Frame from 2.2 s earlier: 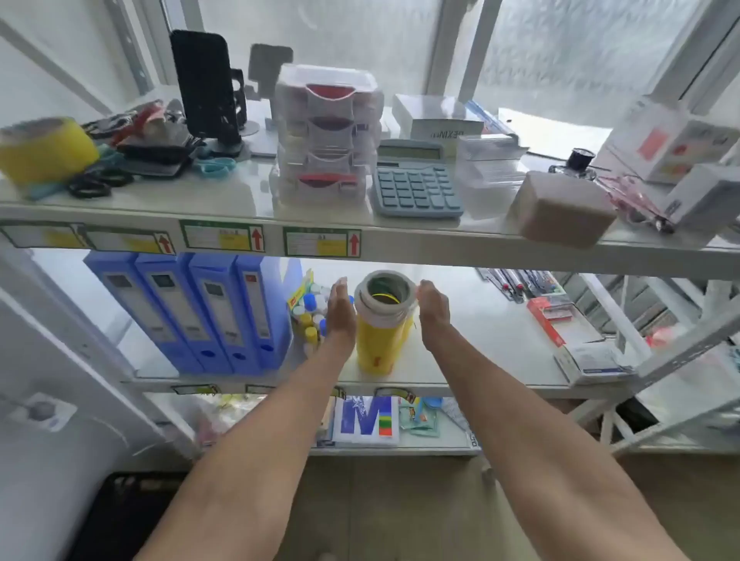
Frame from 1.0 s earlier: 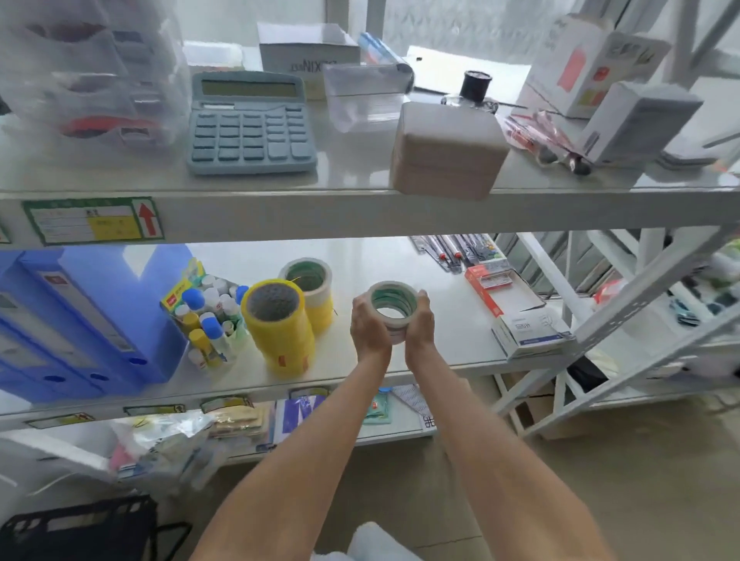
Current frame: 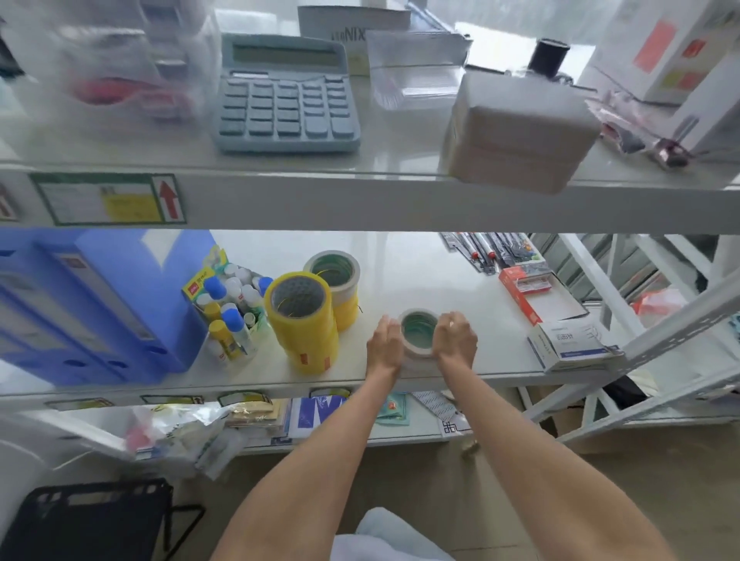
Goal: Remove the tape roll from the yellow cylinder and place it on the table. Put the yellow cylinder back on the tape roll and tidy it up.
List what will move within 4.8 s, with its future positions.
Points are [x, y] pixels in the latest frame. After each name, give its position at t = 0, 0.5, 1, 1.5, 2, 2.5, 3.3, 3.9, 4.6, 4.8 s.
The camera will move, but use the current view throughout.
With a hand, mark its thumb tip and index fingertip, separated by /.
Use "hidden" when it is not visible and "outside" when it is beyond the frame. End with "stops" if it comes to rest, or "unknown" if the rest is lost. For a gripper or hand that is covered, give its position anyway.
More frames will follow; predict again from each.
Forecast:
wide white tape roll: [333, 273] [333, 273] [326, 270] [401, 283] [417, 318] [411, 316] [403, 319] stops
thin white tape ring: hidden hidden hidden [335, 280] [335, 280] [335, 280] [335, 280] [384, 265] [422, 312] [429, 315]
left hand: [394, 319]/[400, 324] [364, 348]/[368, 351] [324, 382]/[334, 384] [308, 372]/[288, 351] [332, 347]/[284, 309] [329, 347]/[283, 307] [329, 347]/[286, 307] [323, 350]/[288, 307] stops
right hand: [448, 316]/[439, 322] [343, 299]/[335, 253] [329, 304]/[316, 256] [400, 311]/[402, 263] [403, 353]/[417, 299] [411, 351]/[409, 299] [382, 330]/[405, 279] [379, 286]/[380, 280] [410, 333]/[423, 334] [414, 336]/[428, 336]

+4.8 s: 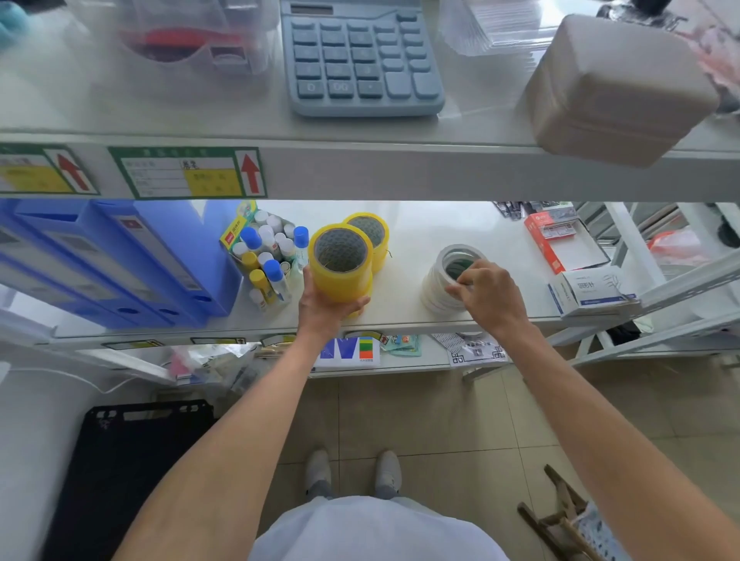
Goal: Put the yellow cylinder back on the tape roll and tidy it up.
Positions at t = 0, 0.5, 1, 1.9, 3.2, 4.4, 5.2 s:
yellow tape cylinder: [341, 263] [342, 264] [338, 267] [337, 283] [340, 296] [339, 297] [371, 320]
yellow tape cylinder: [369, 238] [368, 234] [367, 233] [334, 232] [345, 241] [343, 239] [376, 259]
left hand: [365, 302]/[328, 260] [373, 295]/[330, 256] [365, 306]/[326, 264] [366, 303]/[327, 266] [363, 306]/[325, 277] [361, 304]/[328, 273] [392, 326]/[356, 292]
right hand: [448, 286]/[460, 286] [381, 262]/[381, 239] [377, 266]/[379, 266] [354, 270]/[358, 242] [341, 325]/[360, 288] [334, 321]/[357, 287] [358, 350]/[389, 311]

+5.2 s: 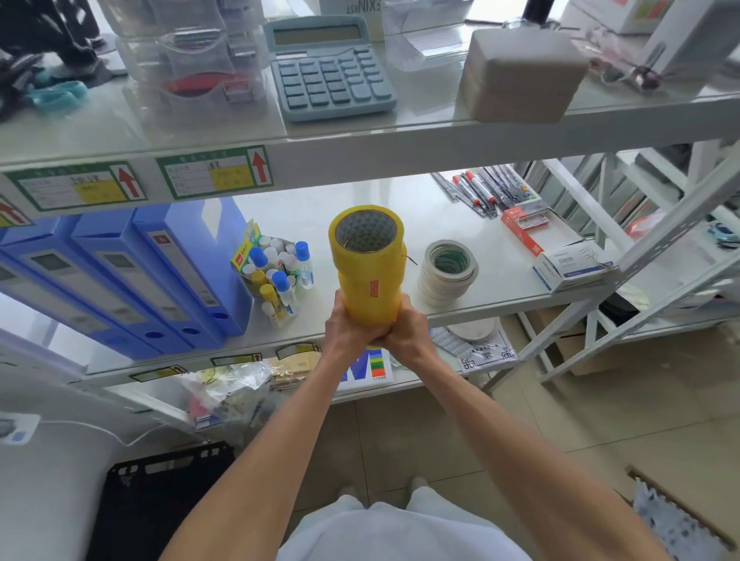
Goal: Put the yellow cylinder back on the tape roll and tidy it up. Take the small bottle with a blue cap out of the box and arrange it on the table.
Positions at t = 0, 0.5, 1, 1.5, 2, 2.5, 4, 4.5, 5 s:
yellow tape cylinder: [373, 310] [467, 319] [529, 284] [523, 257] [515, 259] [508, 258] stops
yellow tape cylinder: [369, 251] [500, 265] [584, 221] [572, 196] [552, 197] [538, 203] stops
small clear bottle with blue cap: [284, 290] [284, 290] [284, 290] [284, 290] [284, 290] [284, 290] [330, 272] [379, 269] [383, 271]
small clear bottle with blue cap: [304, 261] [304, 261] [304, 261] [304, 261] [304, 261] [304, 261] [365, 252] [396, 271] [398, 273]
left hand: [393, 312]/[357, 289] [494, 330]/[456, 295] [554, 293]/[519, 268] [543, 266]/[512, 240] [541, 260]/[497, 247] [480, 312]/[485, 330] [339, 263]/[328, 259] [387, 264]/[380, 261] [390, 276]/[381, 261]
right hand: [366, 340]/[389, 303] [451, 350]/[483, 316] [513, 315]/[537, 283] [509, 285]/[527, 257] [506, 280]/[526, 257] [487, 321]/[494, 321] [356, 254]/[366, 253] [390, 279]/[398, 277] [389, 292]/[394, 289]

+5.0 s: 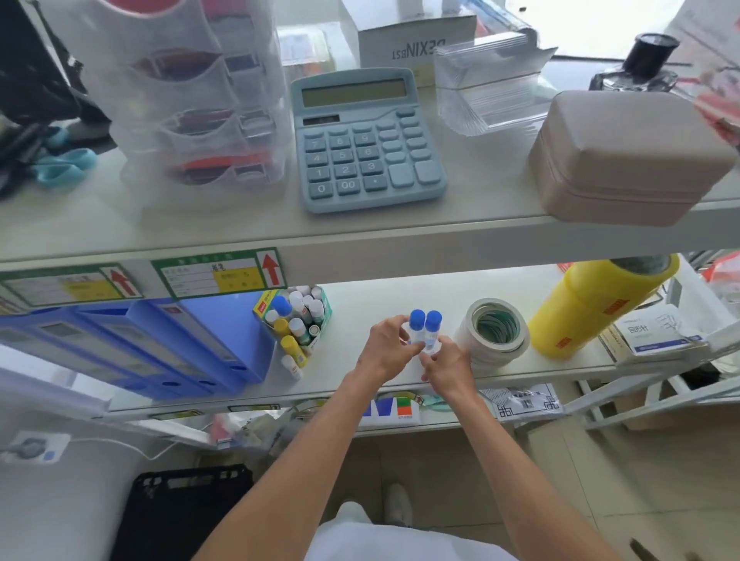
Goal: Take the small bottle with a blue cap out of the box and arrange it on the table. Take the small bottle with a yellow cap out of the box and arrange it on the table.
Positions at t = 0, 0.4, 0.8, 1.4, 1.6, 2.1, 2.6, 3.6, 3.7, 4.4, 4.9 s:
small clear bottle with blue cap: [282, 307] [284, 306] [278, 296] [385, 330] [400, 327] stops
yellow-capped glue stick: [294, 350] [294, 350] [294, 350] [294, 350] [294, 350] [294, 350] [294, 350] [294, 350] [294, 350] [287, 345] [335, 348]
left hand: [424, 339]/[415, 318] [298, 304]/[274, 292] [285, 293]/[274, 290] [390, 334]/[388, 315] [408, 329]/[399, 319] [413, 347]/[408, 335] [398, 360]/[395, 338] [300, 348]/[280, 321] [300, 354]/[274, 336] [298, 340]/[280, 334] [342, 344]/[330, 330]
right hand: [421, 350]/[427, 347] [419, 381]/[424, 389] [407, 373]/[413, 383] [415, 361]/[429, 344] [417, 353]/[428, 343] [419, 348]/[427, 338] [417, 366]/[421, 364] [373, 374]/[375, 368] [372, 374]/[375, 369] [372, 376]/[373, 374] [345, 379]/[357, 360]

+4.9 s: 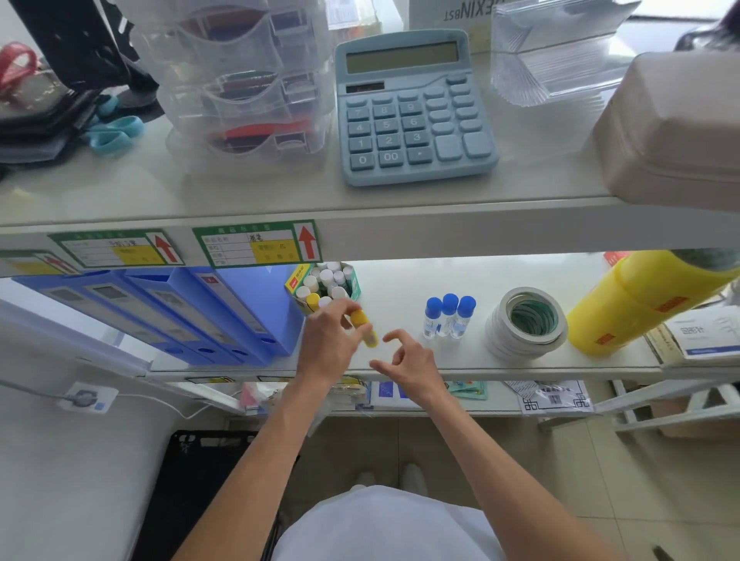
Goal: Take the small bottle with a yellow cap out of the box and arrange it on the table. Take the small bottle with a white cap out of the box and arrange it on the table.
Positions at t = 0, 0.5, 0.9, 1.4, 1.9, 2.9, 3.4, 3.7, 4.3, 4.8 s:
yellow-capped glue stick: [363, 327] [427, 342] [446, 339] [460, 340] stops
yellow-capped glue stick: [313, 302] [313, 302] [311, 300] [312, 290] [427, 340] [442, 340] stops
small white glue stick: [319, 341] [319, 341] [319, 341] [319, 341] [319, 341] [319, 341] [319, 341] [313, 339] [413, 342] [413, 345]
left hand: [371, 324]/[360, 309] [374, 315]/[372, 305] [313, 300]/[313, 287] [309, 293]/[304, 283] [433, 347]/[429, 337] [428, 353]/[414, 324] [397, 350]/[393, 330] [320, 331]/[302, 318] [418, 345]/[408, 348] [379, 344]/[375, 336]
right hand: [371, 359]/[384, 341] [412, 341]/[425, 341] [434, 346]/[442, 352] [441, 356]/[471, 356] [451, 343]/[462, 343] [443, 349]/[459, 344] [419, 382]/[422, 391] [367, 359]/[366, 356] [407, 387]/[406, 388] [400, 382]/[399, 384]

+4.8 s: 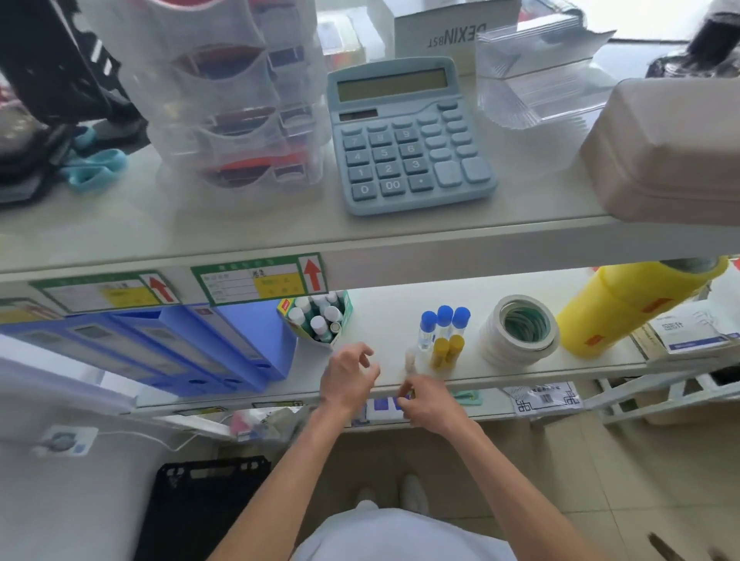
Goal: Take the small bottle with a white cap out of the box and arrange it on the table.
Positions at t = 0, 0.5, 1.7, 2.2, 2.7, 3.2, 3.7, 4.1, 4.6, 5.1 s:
small white glue stick: hidden hidden [364, 369] [383, 354] [396, 360] stops
green and yellow box of glue sticks: [318, 317] [318, 317] [318, 317] [318, 317] [318, 317] [315, 314] [308, 331] [301, 340] [298, 339] [300, 333]
left hand: [377, 362]/[371, 353] [332, 292]/[317, 300] [359, 356]/[338, 369] [393, 358]/[382, 365] [399, 366]/[391, 356] [338, 347]/[337, 333] [305, 373]/[312, 367] [294, 378]/[301, 367] [302, 348]/[286, 329] [298, 337]/[295, 338]
right hand: [399, 398]/[399, 400] [373, 401]/[372, 403] [358, 369]/[366, 363] [380, 388]/[388, 391] [383, 402]/[387, 404] [357, 387]/[357, 387] [319, 371]/[306, 344] [319, 350]/[328, 331] [314, 351]/[319, 331] [318, 356]/[327, 337]

